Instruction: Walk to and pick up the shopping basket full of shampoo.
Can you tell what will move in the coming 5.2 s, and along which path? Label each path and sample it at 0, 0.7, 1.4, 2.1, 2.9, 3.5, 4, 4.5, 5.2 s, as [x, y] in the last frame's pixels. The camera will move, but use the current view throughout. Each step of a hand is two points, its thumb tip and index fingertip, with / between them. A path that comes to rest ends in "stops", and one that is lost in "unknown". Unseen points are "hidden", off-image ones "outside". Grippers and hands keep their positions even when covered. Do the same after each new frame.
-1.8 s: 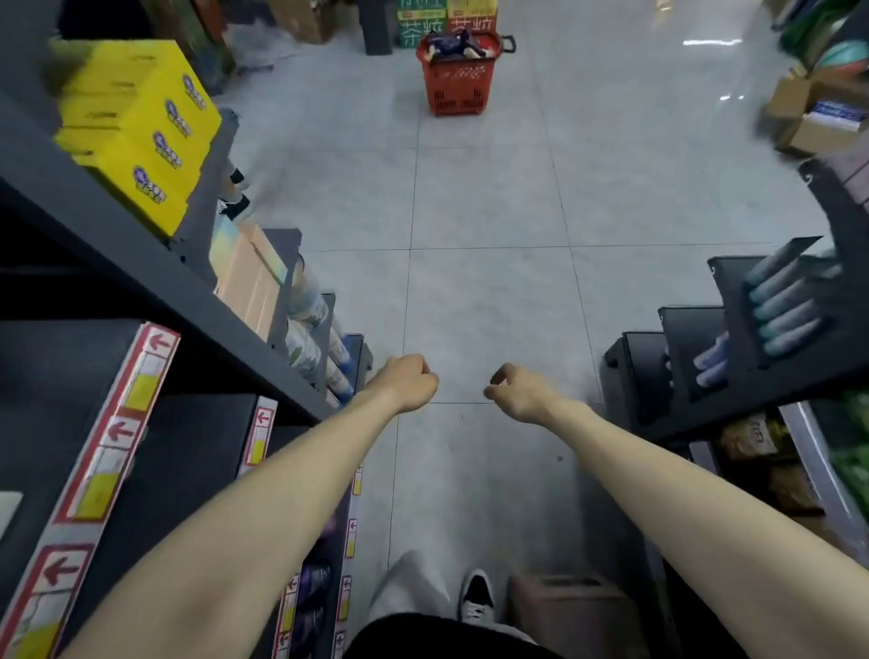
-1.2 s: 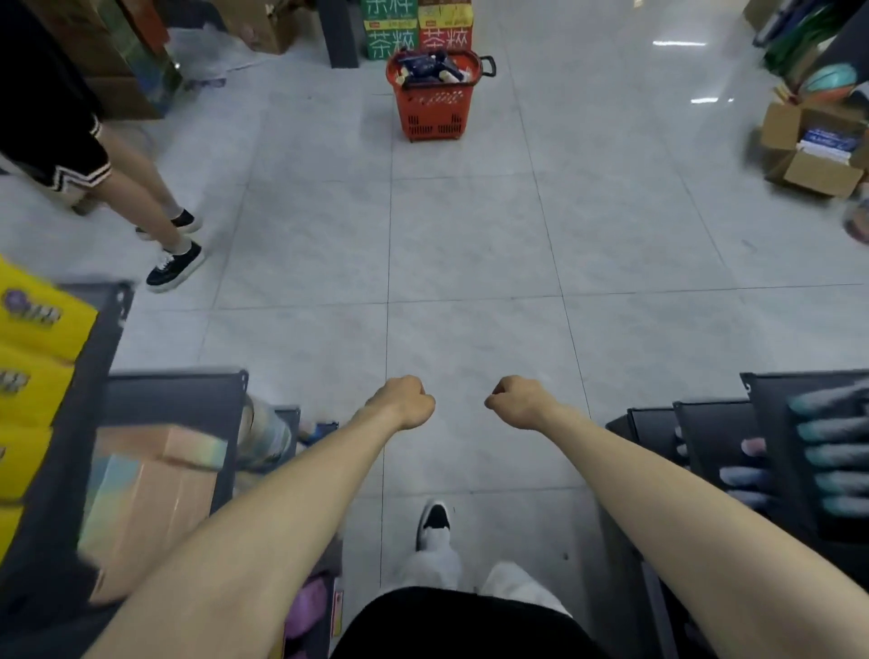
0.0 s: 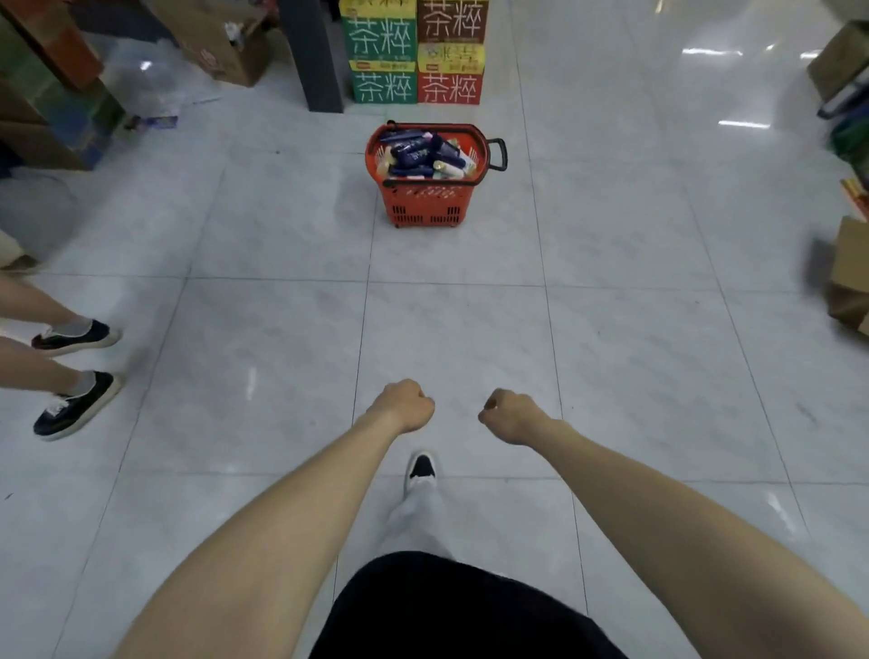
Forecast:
red shopping basket: [428, 170] [428, 170] [428, 170] [428, 177] [435, 196] [421, 158] [388, 135] [389, 157] [422, 224]
left hand: [422, 402]/[420, 413] [421, 165]/[424, 176] [400, 80]/[401, 90] [379, 136]/[364, 137] [373, 159]/[367, 164] [350, 113]/[344, 122] [319, 113]/[320, 122] [377, 152]/[381, 161] [510, 210]/[515, 217]
right hand: [483, 416]/[490, 415] [478, 180]/[480, 188] [454, 93]/[457, 104] [478, 132]/[485, 139] [484, 150]/[490, 152] [473, 88]/[480, 91] [415, 38]/[418, 34] [355, 61]/[358, 62] [340, 167]/[335, 165]

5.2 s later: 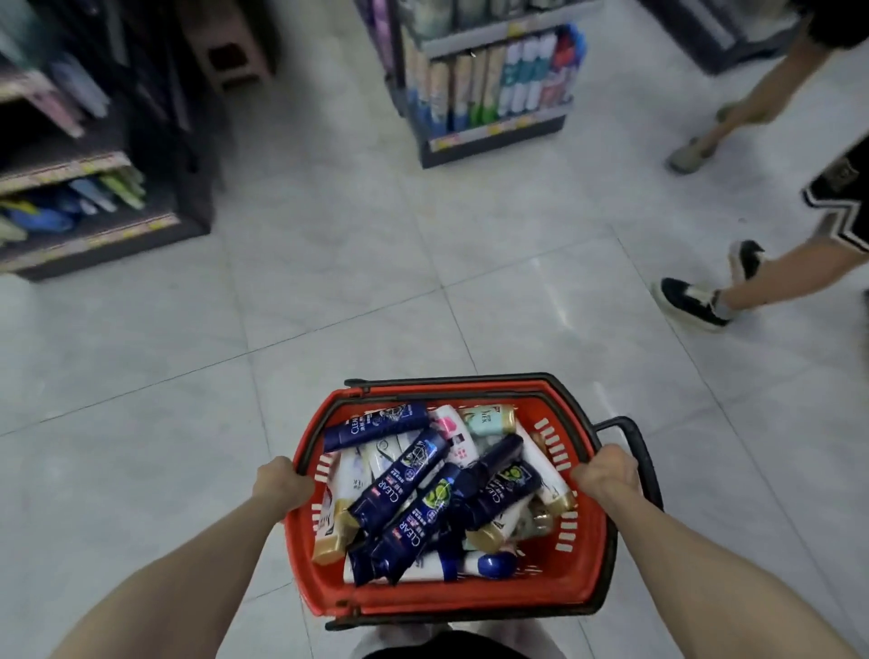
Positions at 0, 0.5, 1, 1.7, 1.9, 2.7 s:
red shopping basket: [451, 500] [333, 325] [251, 154] outside outside outside
left hand: [303, 486]/[296, 487] [208, 351]/[203, 358] [142, 192]/[139, 203] [93, 24]/[85, 35] outside outside
right hand: [577, 473]/[586, 477] [454, 288]/[459, 280] [358, 136]/[366, 132] [276, 4]/[293, 3] outside outside

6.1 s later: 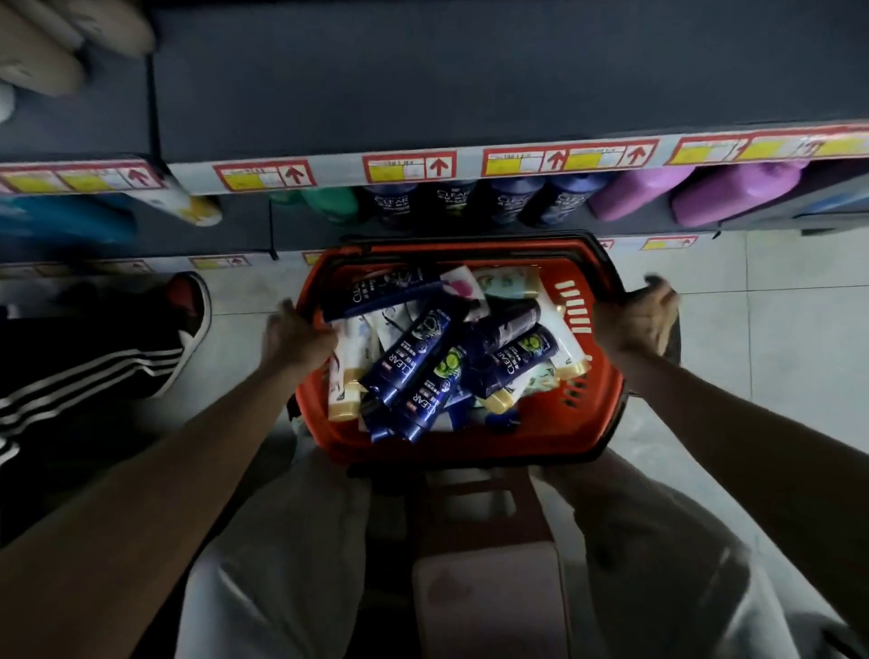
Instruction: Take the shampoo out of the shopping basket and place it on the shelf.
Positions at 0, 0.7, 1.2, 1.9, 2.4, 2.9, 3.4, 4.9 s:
navy Clear shampoo bottle, silver emblem: [409, 351] [409, 351] [409, 351] [416, 369] [443, 359] [460, 350] [477, 344] hidden
navy Clear shampoo bottle, lime emblem: [505, 326] [505, 326] [505, 326] [482, 234] [501, 215] [516, 207] [509, 202] outside
left hand: [339, 329]/[306, 312] [390, 264]/[403, 244] [425, 326]/[428, 324] [422, 375]/[393, 323] [439, 334]/[419, 311] [459, 281]/[467, 266] [468, 293]/[490, 278] unknown
right hand: [605, 305]/[646, 288] [539, 277]/[501, 275] [555, 320]/[536, 321] [480, 376]/[474, 316] [516, 290]/[500, 272] [513, 300]/[491, 276] [553, 259]/[516, 256] unknown

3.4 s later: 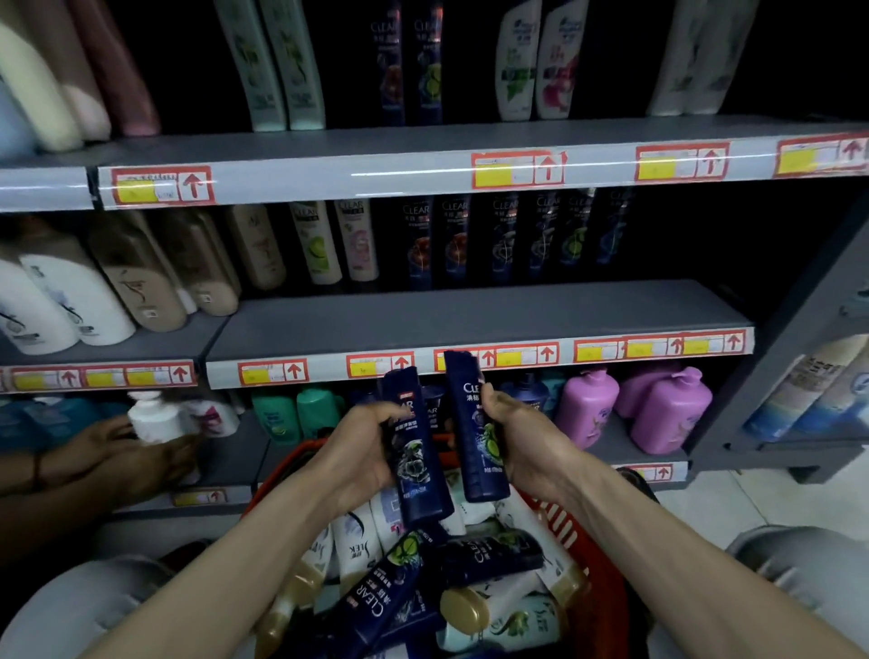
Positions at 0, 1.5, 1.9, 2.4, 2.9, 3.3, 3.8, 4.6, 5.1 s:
navy Clear shampoo bottle, silver emblem: [414, 447] [380, 96] [384, 91] [393, 89] [391, 82] [396, 93] stops
navy Clear shampoo bottle, lime emblem: [477, 427] [450, 98] [443, 90] [437, 85] [436, 80] [435, 92] stops
navy Clear shampoo bottle, lime emblem: [383, 588] [383, 588] [383, 588] [383, 588] [383, 588] [383, 588] [383, 588] [385, 544] [398, 490]
navy Clear shampoo bottle, lime emblem: [492, 556] [492, 556] [492, 556] [492, 556] [492, 556] [492, 556] [492, 556] [479, 544] [465, 472]
left hand: [411, 414]/[434, 413] [375, 66]/[366, 58] [402, 103]/[378, 105] [400, 103]/[380, 110] [405, 85]/[379, 102] [380, 170]/[399, 145] [416, 477]/[426, 478] [416, 539]/[407, 517] [395, 514]/[389, 465]
right hand: [480, 387]/[458, 403] [432, 79]/[456, 60] [430, 97]/[460, 88] [427, 91]/[451, 91] [435, 80]/[457, 86] [431, 165]/[420, 158] [465, 474]/[458, 472] [493, 557]/[473, 505] [465, 482]/[457, 459]

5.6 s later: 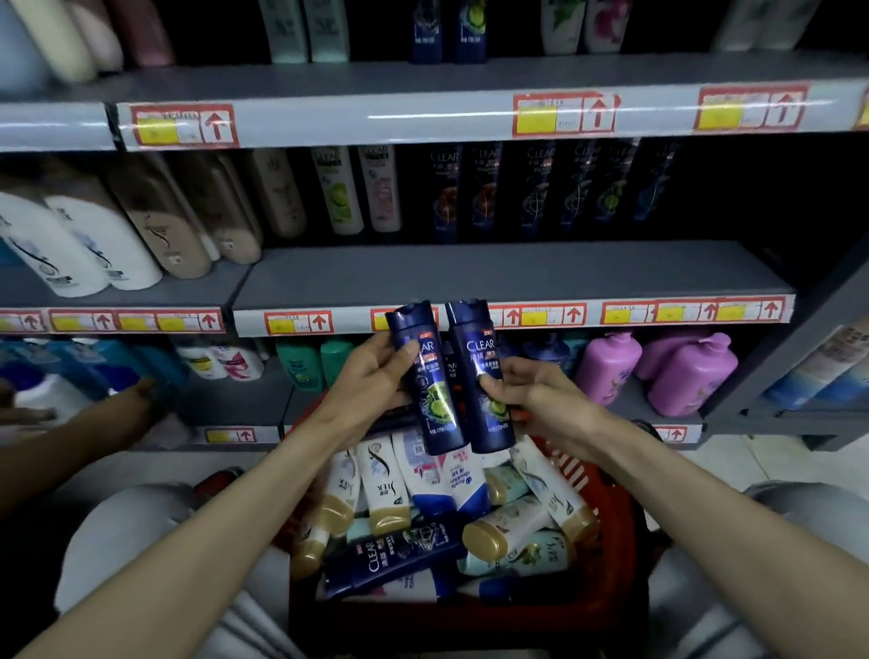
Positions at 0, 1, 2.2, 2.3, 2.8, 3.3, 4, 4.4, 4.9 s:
navy Clear shampoo bottle, lime emblem: [426, 378] outside outside stops
navy Clear shampoo bottle, lime emblem: [481, 376] outside outside stops
navy Clear shampoo bottle, silver emblem: [361, 430] [361, 430] [361, 430] [361, 430] [361, 430] [361, 430] [388, 421] [386, 429] [386, 449]
left hand: [417, 346]/[423, 335] outside [434, 40]/[414, 54] [434, 42]/[415, 54] [444, 23]/[431, 45] [420, 331]/[421, 319] [369, 444]/[373, 405] [386, 468]/[363, 421] [377, 470]/[385, 430]
right hand: [478, 385]/[474, 377] outside [464, 25]/[499, 29] [464, 26]/[501, 31] [464, 9]/[488, 30] [464, 321]/[459, 313] [418, 518]/[412, 502] [424, 555]/[409, 524] [434, 555]/[410, 517]

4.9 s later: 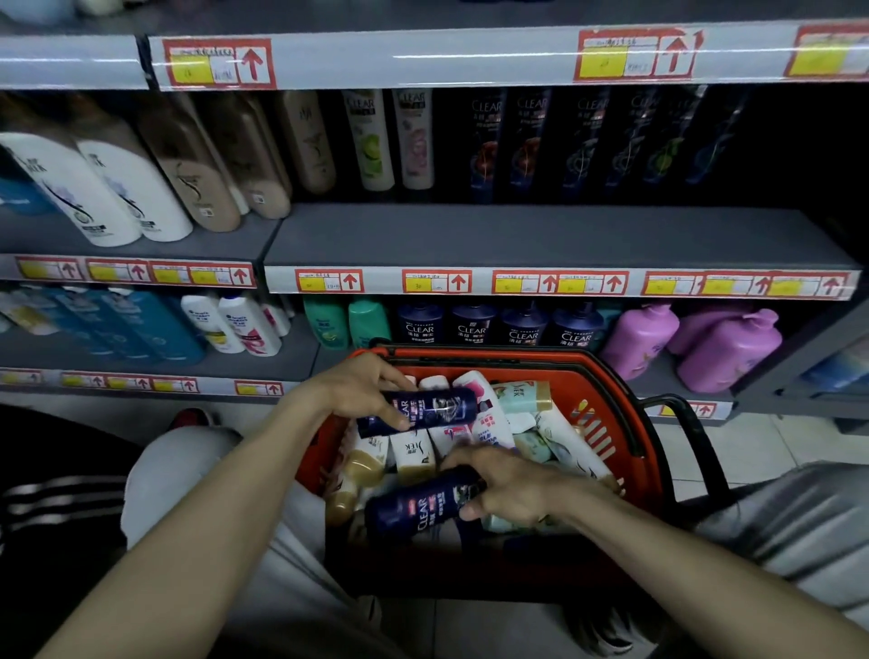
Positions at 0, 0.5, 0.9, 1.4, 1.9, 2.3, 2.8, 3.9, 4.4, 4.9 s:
navy Clear shampoo bottle, silver emblem: [418, 410] [422, 378] [442, 333] [477, 24] outside outside stops
navy Clear shampoo bottle, silver emblem: [425, 504] [499, 366] [490, 319] [552, 39] outside outside outside outside stops
left hand: [407, 430]/[415, 391] [435, 346]/[438, 348] [448, 309]/[465, 304] outside outside outside outside [479, 216]/[484, 169] [400, 409]/[423, 382] [451, 471]/[469, 409]
right hand: [462, 513]/[439, 476] [493, 391]/[490, 374] [499, 364]/[480, 337] [550, 51]/outside outside outside outside [535, 218]/[523, 211] [515, 422]/[508, 418] [478, 448]/[490, 435]

